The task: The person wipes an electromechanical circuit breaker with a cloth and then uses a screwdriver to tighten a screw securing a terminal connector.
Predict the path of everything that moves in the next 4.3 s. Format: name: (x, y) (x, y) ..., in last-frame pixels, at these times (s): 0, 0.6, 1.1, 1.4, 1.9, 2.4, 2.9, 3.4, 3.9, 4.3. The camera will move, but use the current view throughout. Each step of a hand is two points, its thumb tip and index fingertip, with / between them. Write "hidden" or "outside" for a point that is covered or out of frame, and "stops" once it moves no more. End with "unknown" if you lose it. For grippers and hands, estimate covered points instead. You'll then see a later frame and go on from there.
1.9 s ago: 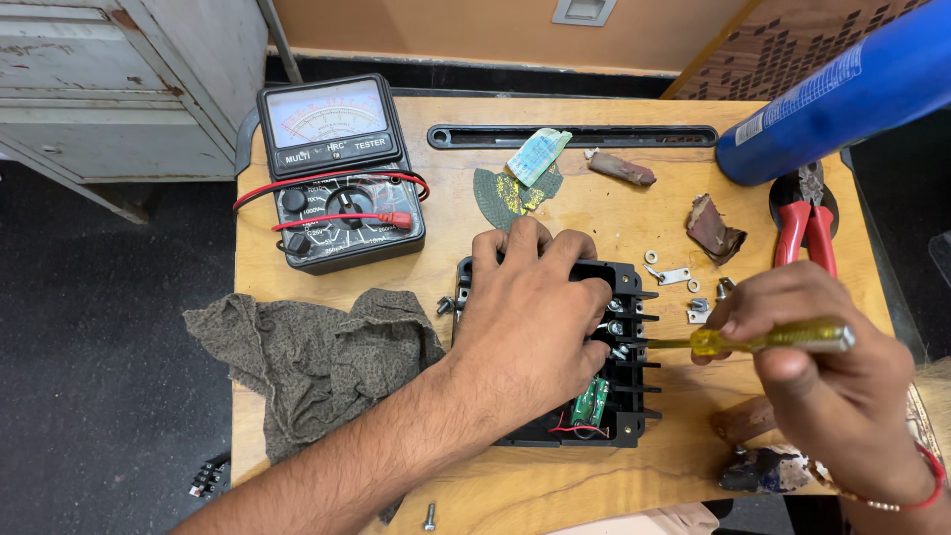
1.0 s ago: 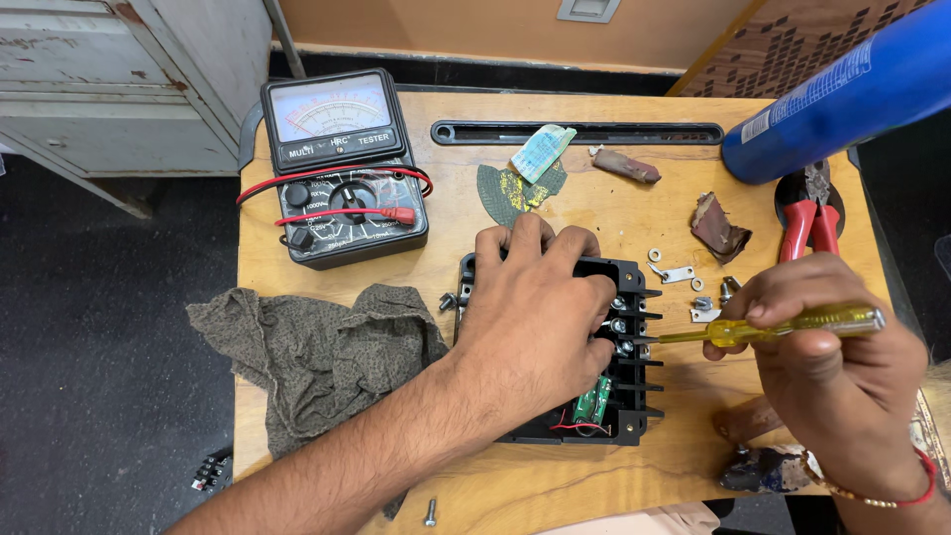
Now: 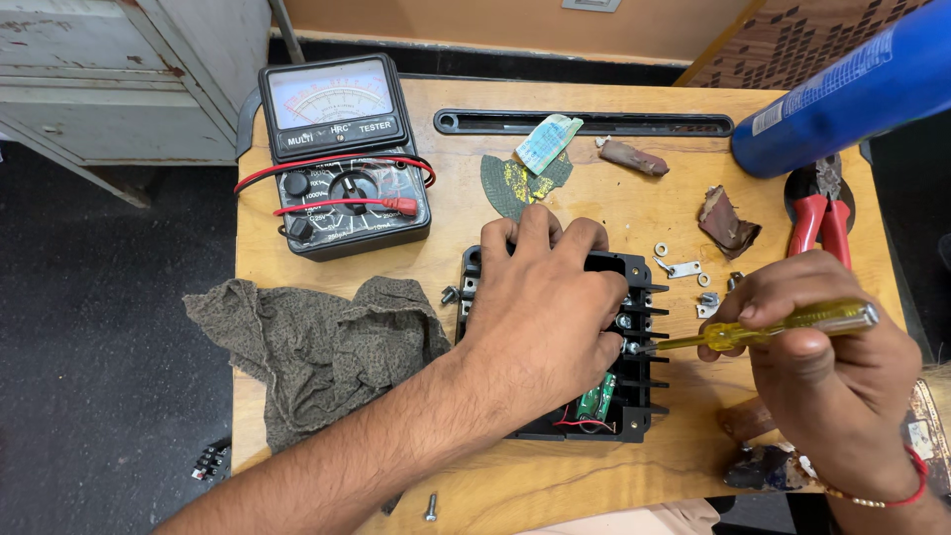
small yellow tester screwdriver: (758, 328) (763, 330) (753, 330) (759, 332) (748, 337) (750, 341) (834, 312) (765, 332) (763, 337) (794, 335)
left hand: (601, 346)/(592, 320) (602, 345)/(609, 323) (591, 345)/(606, 325) (603, 343)/(605, 324) (596, 343)/(606, 320) (614, 351)/(609, 323) stops
right hand: (801, 340)/(753, 321) (821, 346)/(769, 324) (788, 336)/(751, 321) (805, 339)/(761, 323) (781, 355)/(744, 332) (764, 355)/(739, 329) (898, 316)/(823, 314) (788, 331)/(757, 313) (766, 337)/(752, 321) (847, 333)/(799, 328)

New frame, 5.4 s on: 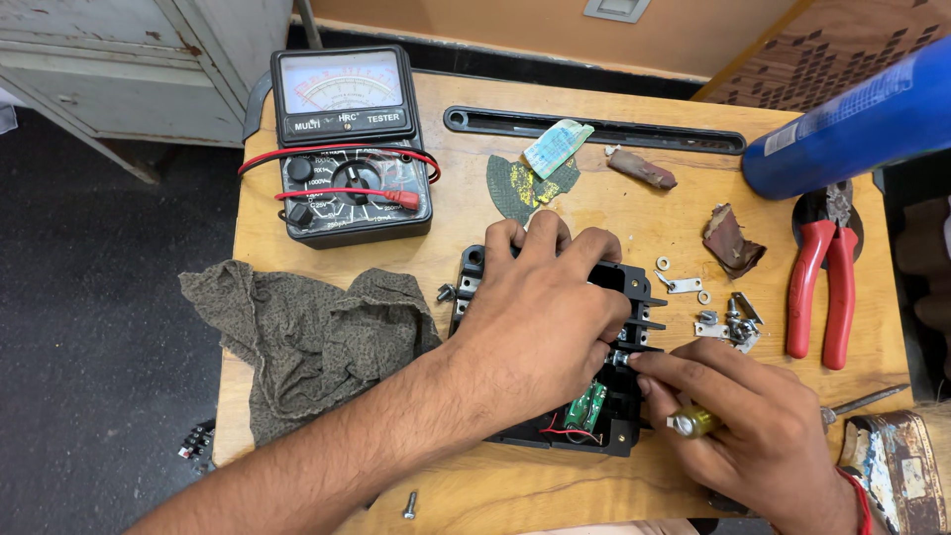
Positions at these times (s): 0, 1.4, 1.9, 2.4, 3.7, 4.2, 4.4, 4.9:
small yellow tester screwdriver: (689, 421) (706, 404) (795, 325) (762, 334) (728, 325) (698, 356) (734, 365) (731, 357)
right hand: (651, 389)/(642, 361) (658, 385)/(642, 352) (867, 324)/(822, 331) (772, 344)/(758, 334) (681, 361)/(718, 293) (688, 396)/(731, 353) (696, 369)/(752, 320) (674, 363)/(740, 338)

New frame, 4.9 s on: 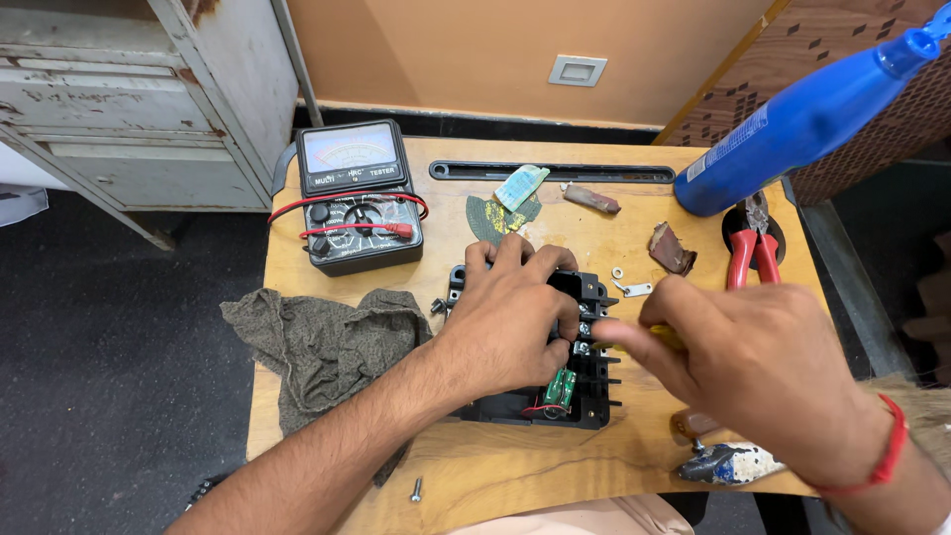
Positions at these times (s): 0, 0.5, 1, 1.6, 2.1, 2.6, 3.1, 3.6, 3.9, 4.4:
small yellow tester screwdriver: (663, 334) (632, 321) (637, 322) (644, 323) (627, 336) (627, 341) (627, 344) (615, 345) (623, 340) (634, 331)
left hand: (553, 352)/(557, 345) (552, 354)/(556, 347) (584, 354)/(586, 333) (613, 359)/(627, 335) (548, 346)/(547, 341) (555, 397)/(526, 364) (564, 404)/(539, 361) stops
right hand: (621, 345)/(668, 318) (625, 357)/(638, 288) (613, 326)/(688, 312) (656, 349)/(688, 301) (647, 343)/(671, 306) (654, 363)/(683, 331) (650, 373)/(672, 334) (648, 372)/(646, 321) (653, 396)/(648, 322) (612, 358)/(643, 295)

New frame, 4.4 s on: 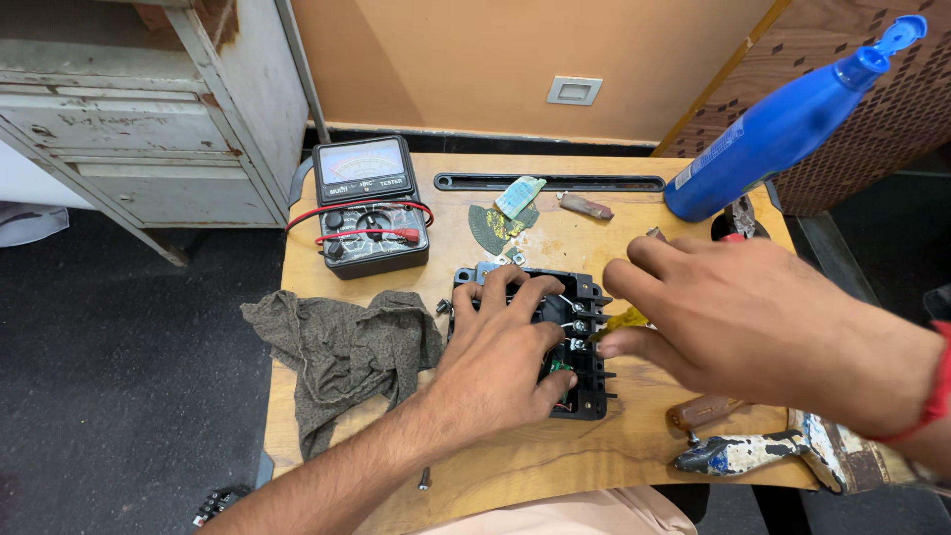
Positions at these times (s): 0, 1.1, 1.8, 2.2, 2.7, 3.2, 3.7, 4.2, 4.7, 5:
small yellow tester screwdriver: (627, 320) hidden hidden hidden hidden (671, 250) (641, 284) (627, 321) stops
large brown-handled screwdriver: (712, 409) (712, 409) (712, 409) (712, 409) (712, 409) (712, 409) (712, 409) (714, 411) (821, 281) (723, 289)
right hand: (608, 343)/(634, 287) (623, 347)/(646, 334) (618, 366)/(603, 319) (633, 349)/(627, 329) (626, 344)/(631, 328) (687, 280)/(670, 254) (619, 298)/(638, 283) (710, 423)/(690, 394) (840, 271)/(909, 174) (719, 278)/(783, 192)

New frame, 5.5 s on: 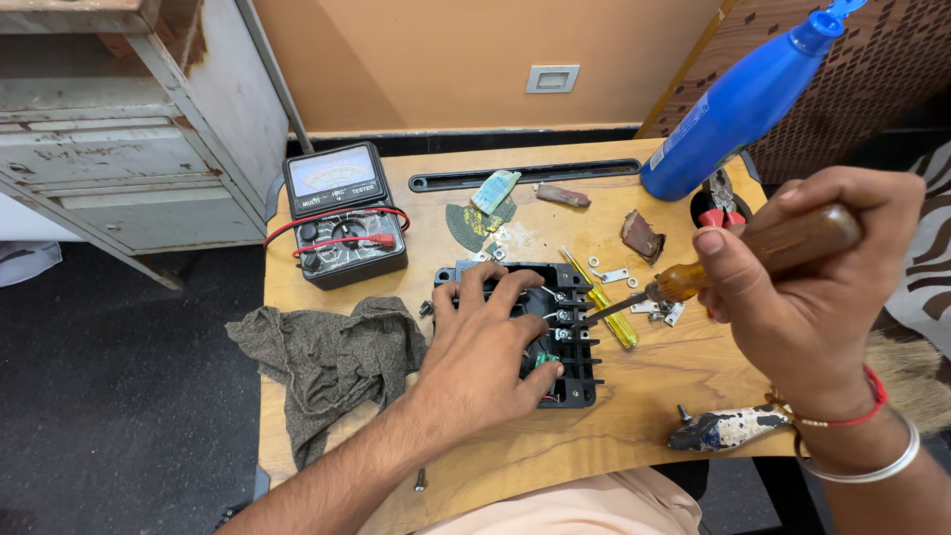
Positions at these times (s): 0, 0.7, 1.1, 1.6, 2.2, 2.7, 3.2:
large brown-handled screwdriver: (695, 278) (646, 295) (597, 281) (559, 290) (547, 289) (553, 282) (541, 286)
right hand: (706, 234)/(800, 197) (655, 258)/(735, 222) (585, 289)/(590, 204) (586, 271)/(595, 205) (614, 233)/(616, 173) (616, 259)/(621, 197) (618, 239)/(613, 180)

